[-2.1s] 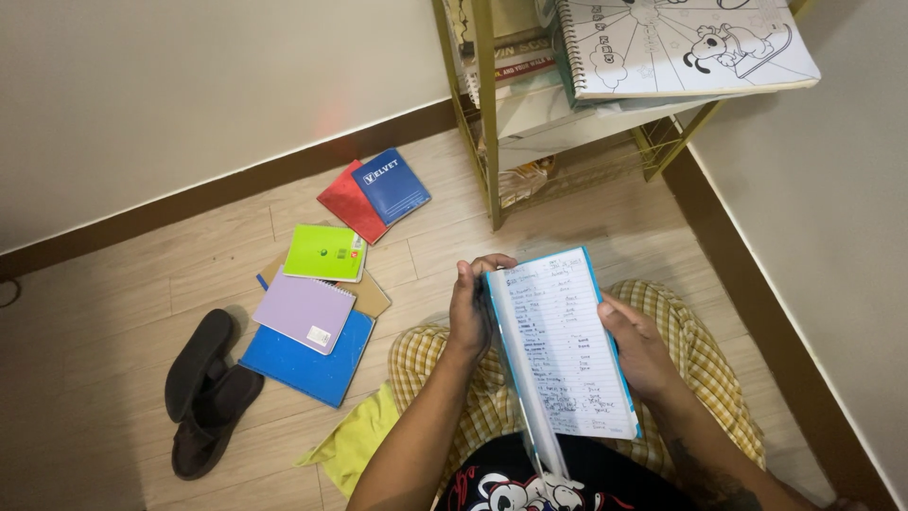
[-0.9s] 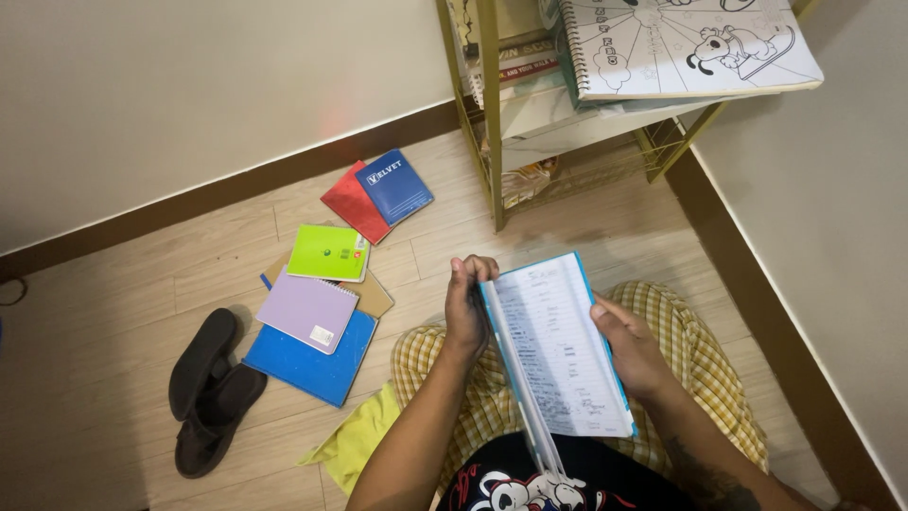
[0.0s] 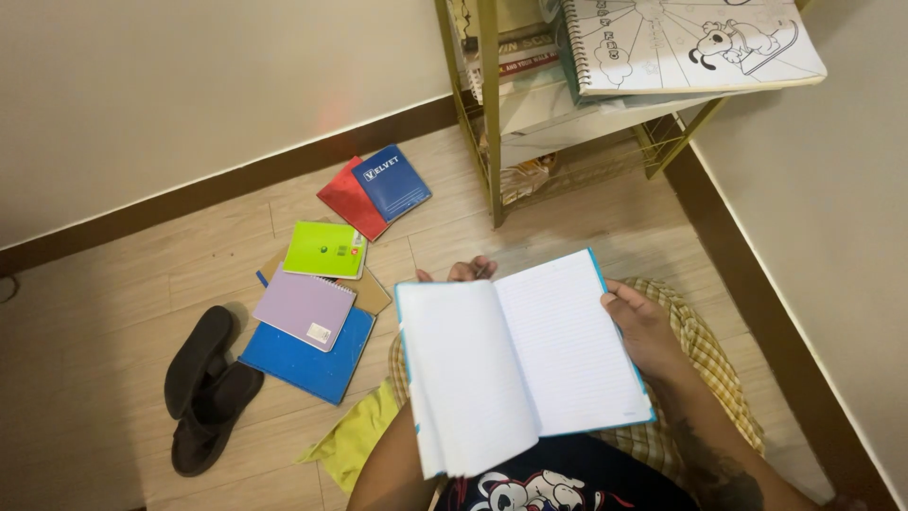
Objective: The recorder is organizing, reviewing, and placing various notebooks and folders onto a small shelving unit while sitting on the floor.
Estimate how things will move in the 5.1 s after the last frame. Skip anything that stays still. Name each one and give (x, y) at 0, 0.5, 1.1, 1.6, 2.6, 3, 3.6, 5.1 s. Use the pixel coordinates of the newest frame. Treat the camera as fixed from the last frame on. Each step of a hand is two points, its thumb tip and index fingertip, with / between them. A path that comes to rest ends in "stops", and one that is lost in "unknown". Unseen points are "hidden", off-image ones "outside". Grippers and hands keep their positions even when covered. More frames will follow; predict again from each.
light blue patterned notebook: (522, 358) (527, 298) (446, 288) (384, 204) stops
white spiral sketchbook with cartoon dogs: (690, 34) (690, 34) (690, 34) (690, 34) (696, 38) (705, 37) (708, 167) (469, 291)
left hand: (410, 277)/(456, 294) (509, 331)/(501, 306) (423, 301)/(431, 301) (396, 282)/(396, 274) (565, 287)/(569, 285) (582, 272)/(592, 271) (627, 273)/(614, 239) (451, 393)/(444, 366)
right hand: (605, 295)/(588, 287) (579, 265)/(552, 261) (522, 303)/(511, 285) (588, 276)/(575, 269) (755, 52)/(715, 61) (745, 90)/(724, 87) (759, 304)/(743, 289) (557, 316)/(548, 307)

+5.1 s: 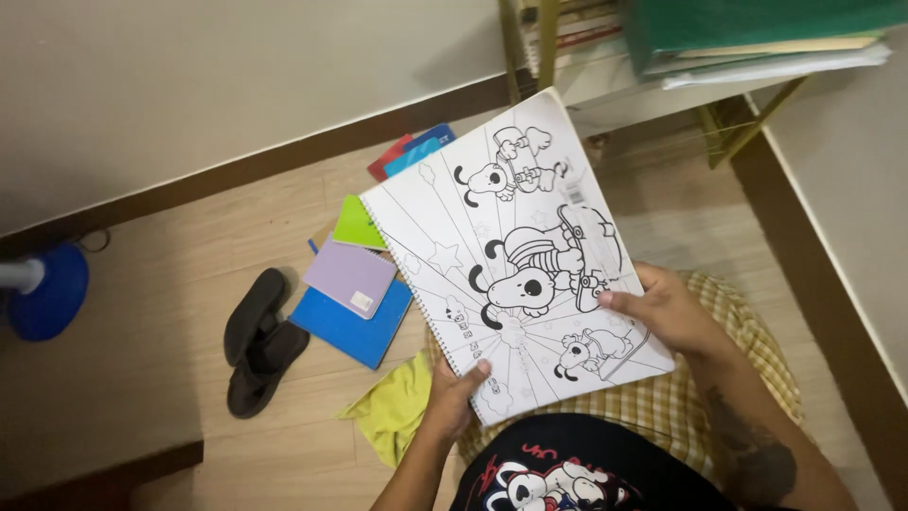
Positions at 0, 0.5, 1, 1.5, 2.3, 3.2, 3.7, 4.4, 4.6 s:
white spiral sketchbook with cartoon dogs: (518, 263) (481, 309) (372, 288) (363, 265) stops
dark green plastic-covered folder: (759, 23) (759, 23) (759, 23) (759, 23) (759, 23) outside (842, 42) (773, 174) (732, 216)
left hand: (489, 364)/(483, 338) (451, 410)/(451, 373) (365, 341)/(355, 324) (371, 320)/(376, 313) (428, 288)/(428, 284) (579, 240)/(586, 231) (635, 166)/(652, 152) (613, 250)/(610, 207) (588, 279)/(594, 231)
right hand: (605, 297)/(596, 288) (531, 288)/(519, 265) (525, 286)/(511, 271) (652, 218)/(639, 209) (852, 28)/(837, 33) outside (803, 181)/(798, 165) (890, 306)/(805, 267) (781, 332)/(774, 287)

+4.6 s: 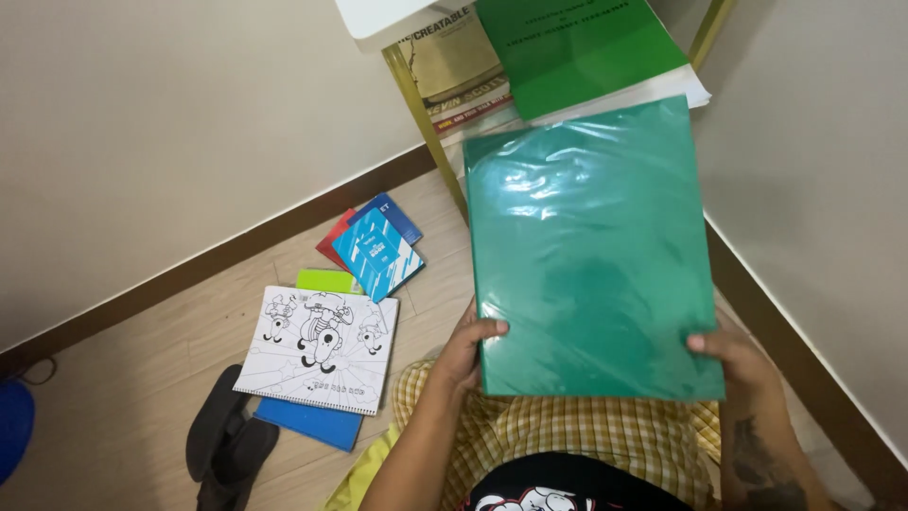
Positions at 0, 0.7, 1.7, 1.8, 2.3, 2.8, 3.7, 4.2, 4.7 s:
dark green plastic-covered folder: (592, 255) (523, 358) (469, 374) (467, 363) (457, 354) (392, 339) (330, 309) (338, 292) (338, 292)
left hand: (503, 328)/(508, 282) (446, 348)/(467, 337) (445, 366)/(500, 370) (448, 365)/(503, 369) (454, 366)/(504, 369) (385, 389)/(399, 374) (355, 350)/(358, 348) (438, 314)/(436, 308) (502, 302)/(505, 296)
right hand: (690, 339)/(684, 298) (621, 421)/(578, 361) (506, 436)/(493, 370) (496, 408)/(484, 349) (494, 351)/(473, 327) (518, 314)/(506, 297) (580, 301)/(563, 296) (594, 199)/(584, 184) (634, 90)/(630, 83)

